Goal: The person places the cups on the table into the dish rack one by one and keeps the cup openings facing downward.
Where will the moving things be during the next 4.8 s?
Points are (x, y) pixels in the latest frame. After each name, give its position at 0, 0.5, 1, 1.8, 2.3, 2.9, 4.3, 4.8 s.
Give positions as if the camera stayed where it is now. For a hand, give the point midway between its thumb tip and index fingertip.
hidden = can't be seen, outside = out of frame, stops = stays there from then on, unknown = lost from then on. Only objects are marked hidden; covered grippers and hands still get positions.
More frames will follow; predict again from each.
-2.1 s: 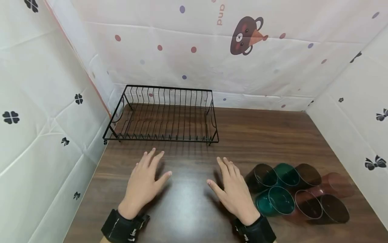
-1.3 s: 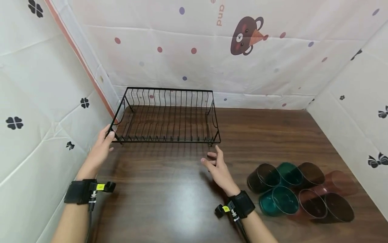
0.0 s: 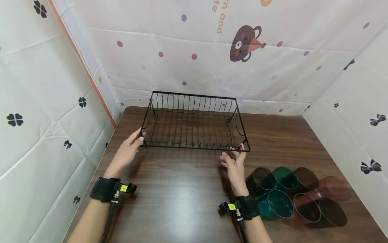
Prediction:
black wire dish rack: (194, 124) (203, 126) stops
smoky gray plastic cup: (261, 182) (261, 182) (261, 182) (261, 182) (261, 182) (258, 178) (220, 173) (206, 175)
left hand: (140, 132) (151, 136) (152, 133) (152, 136) (151, 152) (162, 172) (176, 179) (190, 181)
right hand: (234, 149) (243, 149) (240, 150) (220, 180) (253, 184) (255, 183) (218, 183) (205, 188)

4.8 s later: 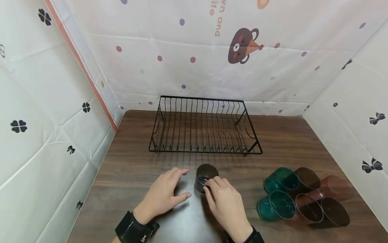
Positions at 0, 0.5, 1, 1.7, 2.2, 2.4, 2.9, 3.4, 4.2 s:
smoky gray plastic cup: (207, 177) (193, 182) (190, 183) (188, 184) (189, 183) (192, 181) (193, 180) (191, 177) (188, 174)
left hand: (191, 184) (193, 188) (191, 188) (188, 189) (191, 189) (191, 188) (190, 185) (186, 181) (181, 177)
right hand: (206, 190) (193, 197) (188, 196) (185, 182) (187, 180) (190, 178) (194, 177) (200, 175) (202, 174)

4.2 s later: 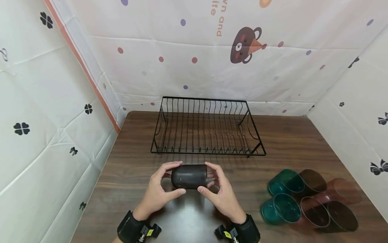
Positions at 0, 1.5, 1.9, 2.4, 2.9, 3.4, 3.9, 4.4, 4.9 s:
smoky gray plastic cup: (190, 176) (190, 176) (191, 176) (190, 177) (194, 178) (195, 178) (196, 178) (189, 164) (180, 138)
left hand: (183, 179) (180, 178) (180, 177) (180, 176) (190, 176) (194, 175) (197, 177) (189, 161) (178, 134)
right hand: (204, 176) (204, 178) (203, 179) (201, 182) (198, 186) (198, 186) (197, 185) (196, 185) (195, 190)

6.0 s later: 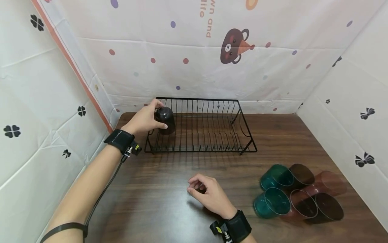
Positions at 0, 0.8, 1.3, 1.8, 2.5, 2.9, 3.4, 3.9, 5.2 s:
smoky gray plastic cup: (165, 120) (167, 112) (169, 113) (169, 113) (168, 113) stops
teal plastic cup: (272, 203) (272, 203) (272, 203) (272, 203) (271, 199) (258, 195) (237, 191) (218, 189) (193, 187)
left hand: (165, 116) (170, 108) (170, 109) (171, 108) (169, 107) (168, 108) (172, 110) (192, 141) (198, 192)
right hand: (188, 188) (189, 189) (195, 191) (247, 203) (270, 212) (258, 208) (237, 204) (217, 203) (193, 201)

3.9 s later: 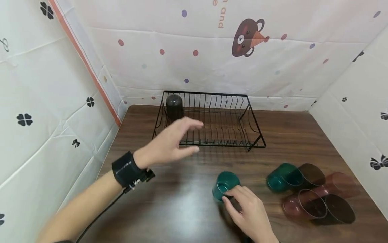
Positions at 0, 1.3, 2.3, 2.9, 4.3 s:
teal plastic cup: (226, 186) (199, 183) (201, 184) stops
left hand: (201, 137) (205, 188) (205, 188) (203, 189) (200, 185)
right hand: (224, 201) (200, 198) (200, 184) (203, 185) (211, 180)

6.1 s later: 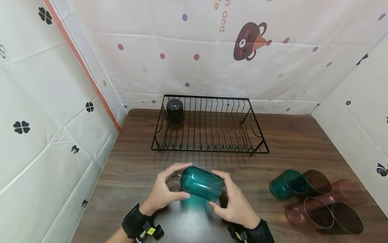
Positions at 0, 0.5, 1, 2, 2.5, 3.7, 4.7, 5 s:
teal plastic cup: (201, 184) (203, 184) (206, 185) (211, 187) (211, 186) (203, 153) (199, 133) (196, 127)
left hand: (189, 181) (192, 180) (198, 182) (209, 187) (212, 185) (203, 149) (198, 128) (196, 123)
right hand: (213, 189) (211, 191) (208, 192) (206, 191) (207, 190) (211, 187) (288, 185) (288, 186)

